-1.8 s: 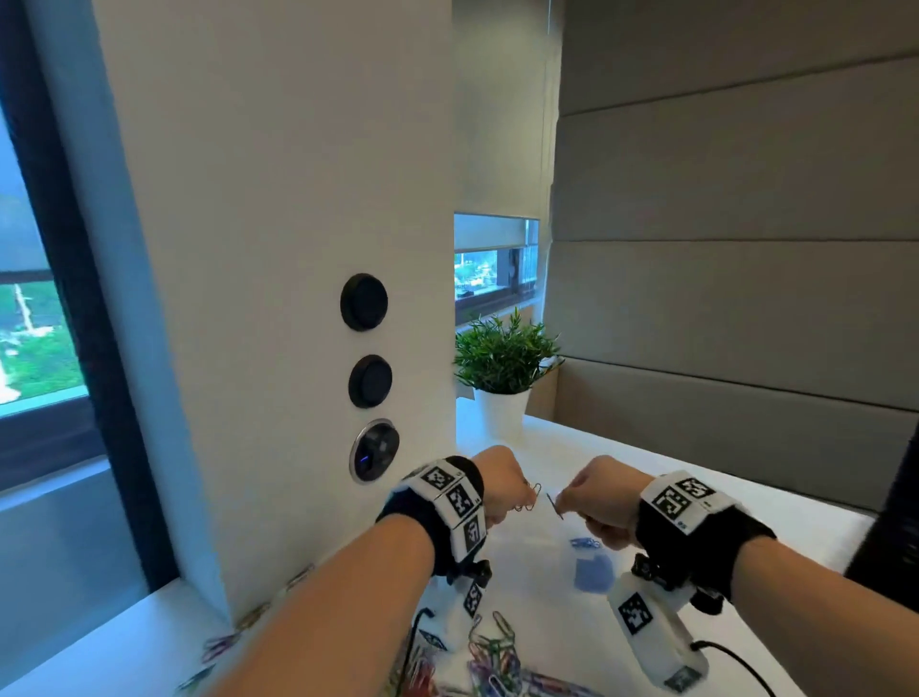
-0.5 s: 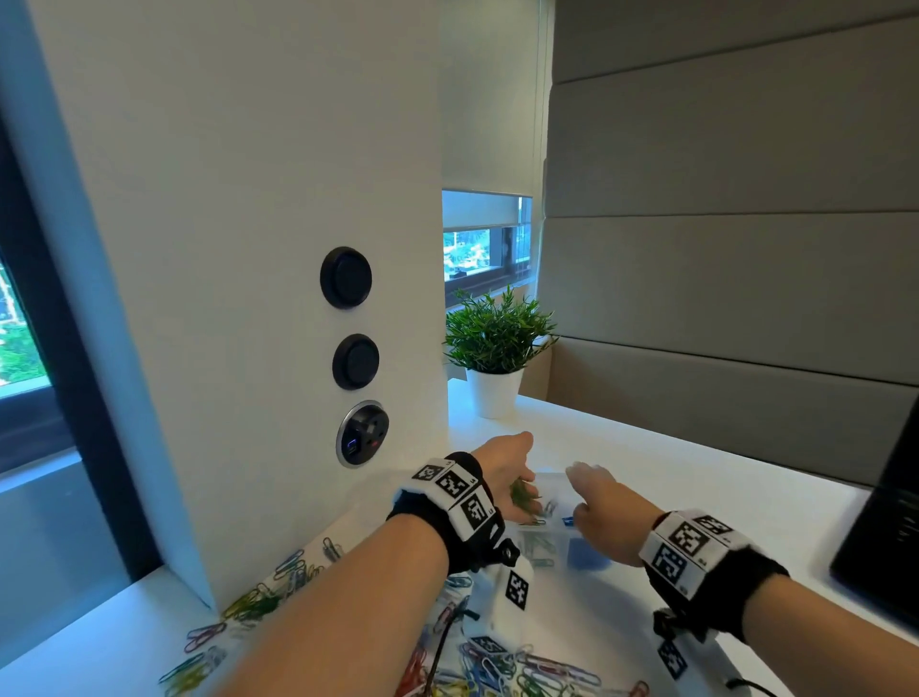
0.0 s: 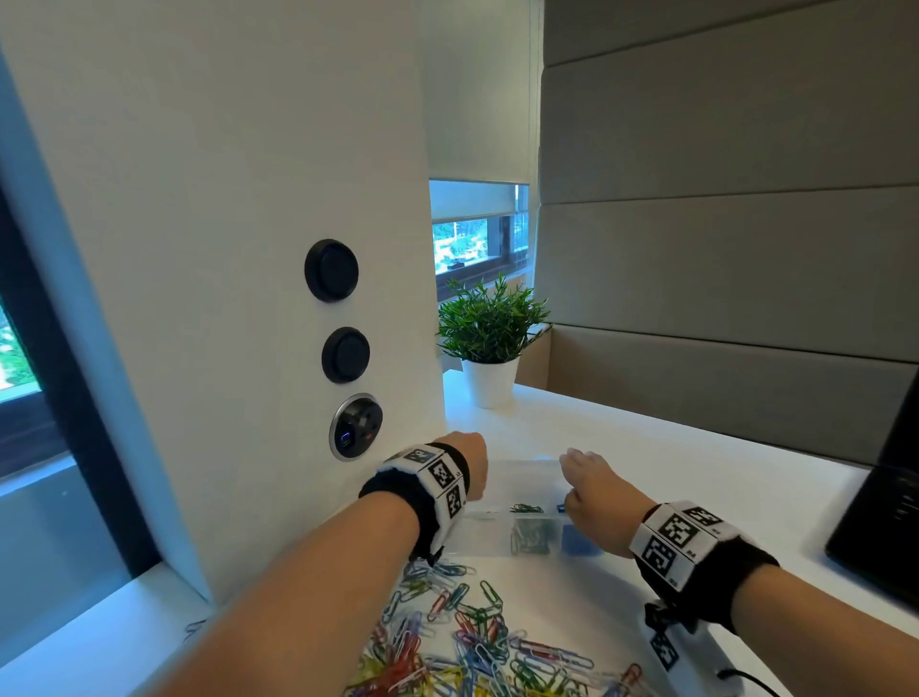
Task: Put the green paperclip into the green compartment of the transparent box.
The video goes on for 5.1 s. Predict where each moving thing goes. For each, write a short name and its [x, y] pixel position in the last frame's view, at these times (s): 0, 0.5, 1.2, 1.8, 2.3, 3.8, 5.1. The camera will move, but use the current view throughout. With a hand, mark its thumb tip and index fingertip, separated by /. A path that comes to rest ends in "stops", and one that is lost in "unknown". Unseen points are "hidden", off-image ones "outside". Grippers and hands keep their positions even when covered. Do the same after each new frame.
left hand: [473, 484]/[468, 489] [480, 498]/[477, 498] [531, 476]/[530, 485] outside outside outside outside
right hand: [569, 487]/[562, 461] [567, 485]/[560, 453] [571, 483]/[555, 444] outside outside outside outside

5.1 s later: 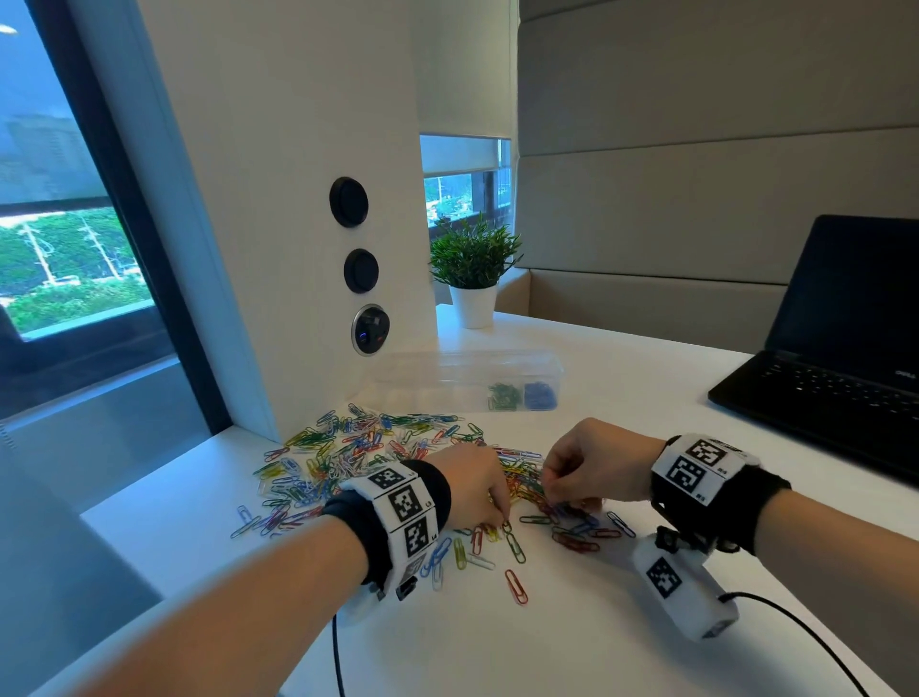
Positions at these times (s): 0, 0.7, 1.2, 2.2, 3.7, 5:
green paperclip: [513, 543] [520, 547] [519, 555] [513, 539] [402, 403] hidden
left hand: [508, 514]/[513, 513] [515, 502]/[513, 504] [533, 542]/[507, 534] [516, 530]/[512, 523] [413, 429]/[403, 420] [413, 493]/[405, 505]
right hand: [550, 494]/[553, 503] [561, 503]/[568, 508] [565, 508]/[565, 509] [539, 526]/[534, 520] [527, 469]/[514, 465] [496, 497]/[501, 507]

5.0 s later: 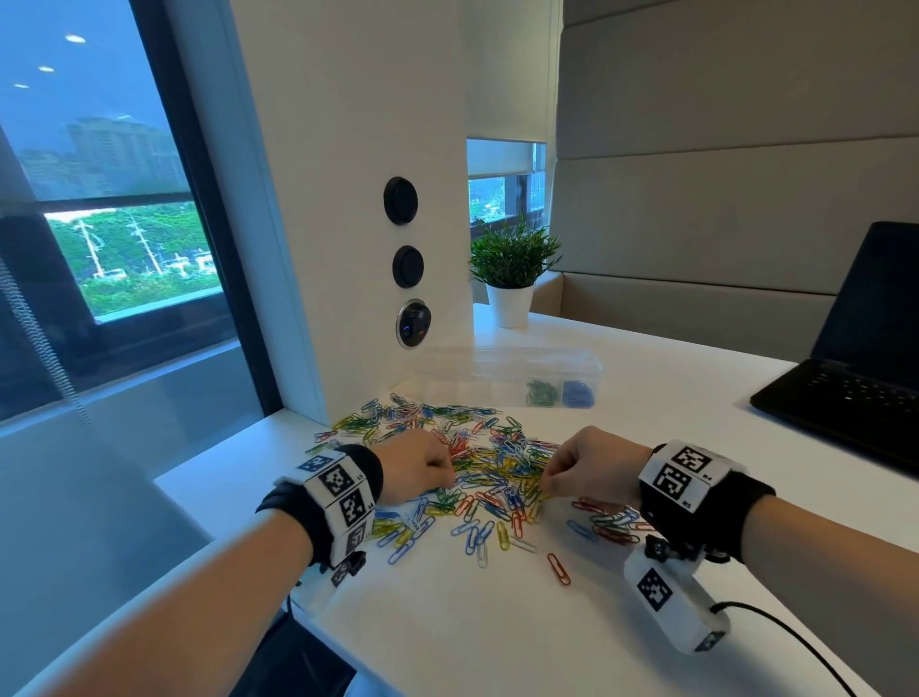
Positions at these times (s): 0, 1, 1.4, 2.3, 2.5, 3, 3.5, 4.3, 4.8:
left hand: [457, 476]/[449, 488] [449, 422]/[443, 433] [494, 419]/[490, 427] [525, 459]/[529, 470] [523, 464]/[524, 474] [518, 455]/[520, 475] [521, 456]/[529, 447] [528, 456]/[523, 460] [523, 433]/[521, 439]
right hand: [538, 484]/[544, 493] [561, 468]/[561, 489] [602, 490]/[595, 493] [597, 511]/[593, 509] [604, 505]/[599, 508] [628, 443]/[631, 441] [626, 446]/[631, 429] [589, 466]/[588, 465] [577, 475]/[584, 475]

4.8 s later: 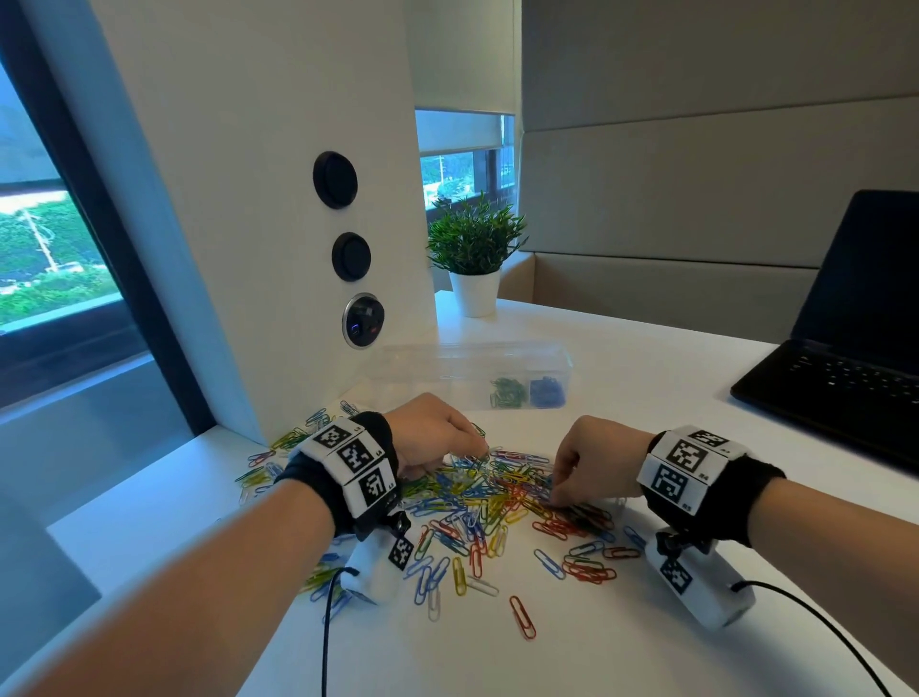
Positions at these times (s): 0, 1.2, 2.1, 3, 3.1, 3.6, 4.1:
white paperclip: hidden [479, 444] [484, 444] [475, 424] stops
left hand: [483, 449]/[482, 455] [456, 407]/[452, 419] [453, 415]/[455, 425] [455, 417]/[455, 427] stops
right hand: [545, 493]/[553, 491] [483, 426]/[482, 445] [487, 427]/[489, 443] [476, 418]/[483, 432] [475, 414]/[481, 429] [473, 415]/[477, 430] [469, 414]/[468, 424]

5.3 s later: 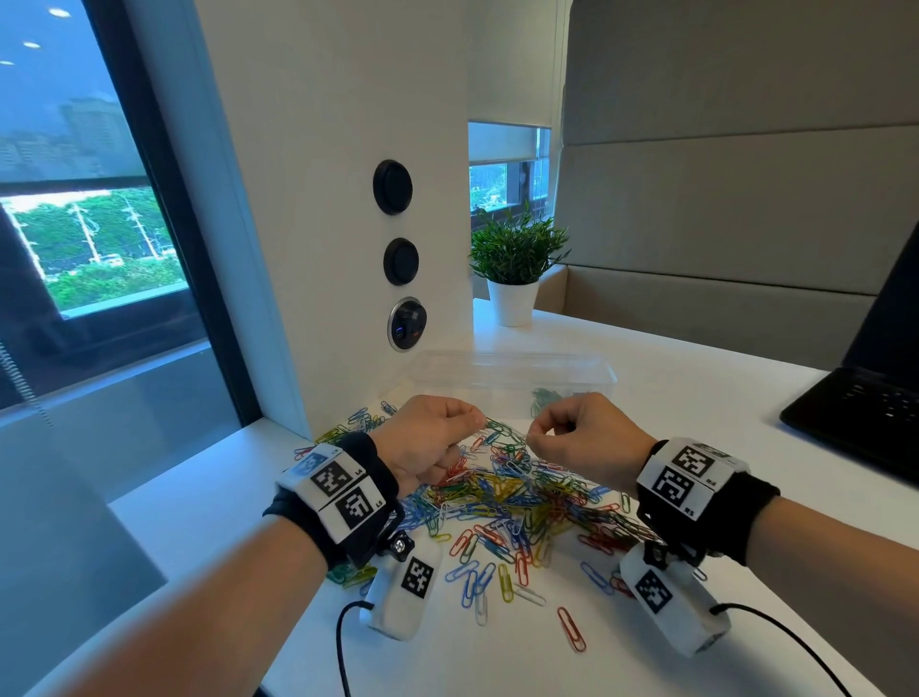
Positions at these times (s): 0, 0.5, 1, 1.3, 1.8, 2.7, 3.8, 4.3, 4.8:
white paperclip: [518, 438] [512, 434] [506, 424] [509, 416] [511, 413] [507, 413] [509, 416] [510, 409] [506, 408]
right hand: [527, 436]/[532, 448] [513, 437]/[512, 433] [508, 410]/[507, 427] [519, 403]/[517, 418] [520, 400]/[518, 412] [516, 400]/[520, 423] [517, 402]/[525, 425] [521, 397]/[525, 420] [513, 393]/[515, 412]

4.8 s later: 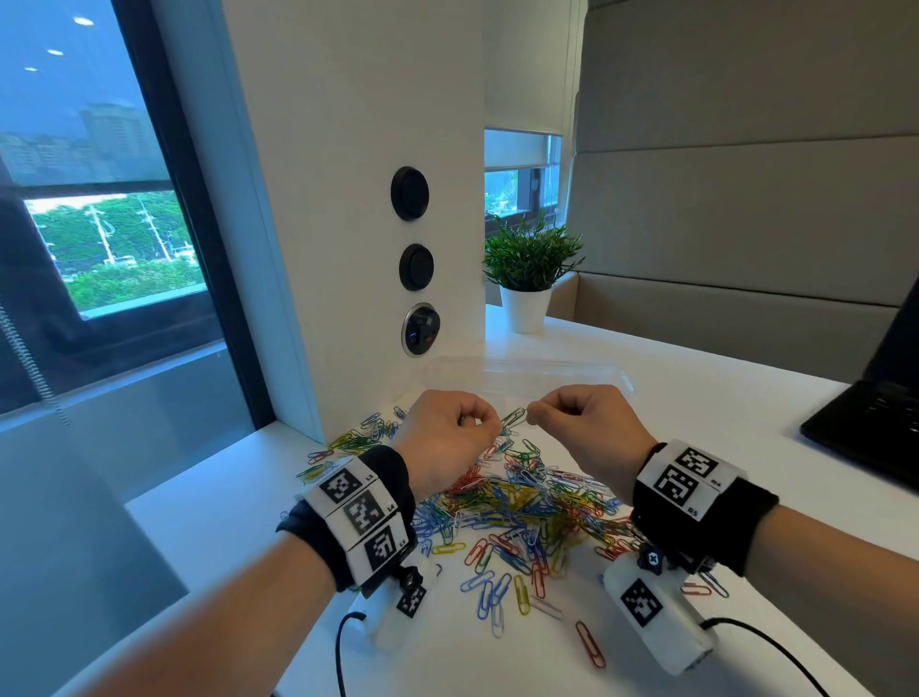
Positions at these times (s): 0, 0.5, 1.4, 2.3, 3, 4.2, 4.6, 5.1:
green paperclip: [511, 418] [508, 414] [504, 413] [495, 401] [501, 407] [501, 414] [497, 416] [489, 411]
white paperclip: [523, 417] [521, 423] [515, 419] [504, 407] [510, 411] hidden hidden hidden
left hand: [495, 420]/[503, 430] [487, 413]/[494, 426] [486, 414]/[491, 427] [475, 410]/[478, 423] [484, 412]/[491, 427] [494, 418]/[494, 432] [494, 426]/[486, 450] [487, 422]/[490, 434]
right hand: [530, 401]/[531, 421] [526, 409]/[523, 433] [521, 403]/[522, 427] [510, 389]/[511, 410] [517, 393]/[515, 415] [510, 403]/[514, 425] [507, 399]/[506, 432] [499, 420]/[498, 437]

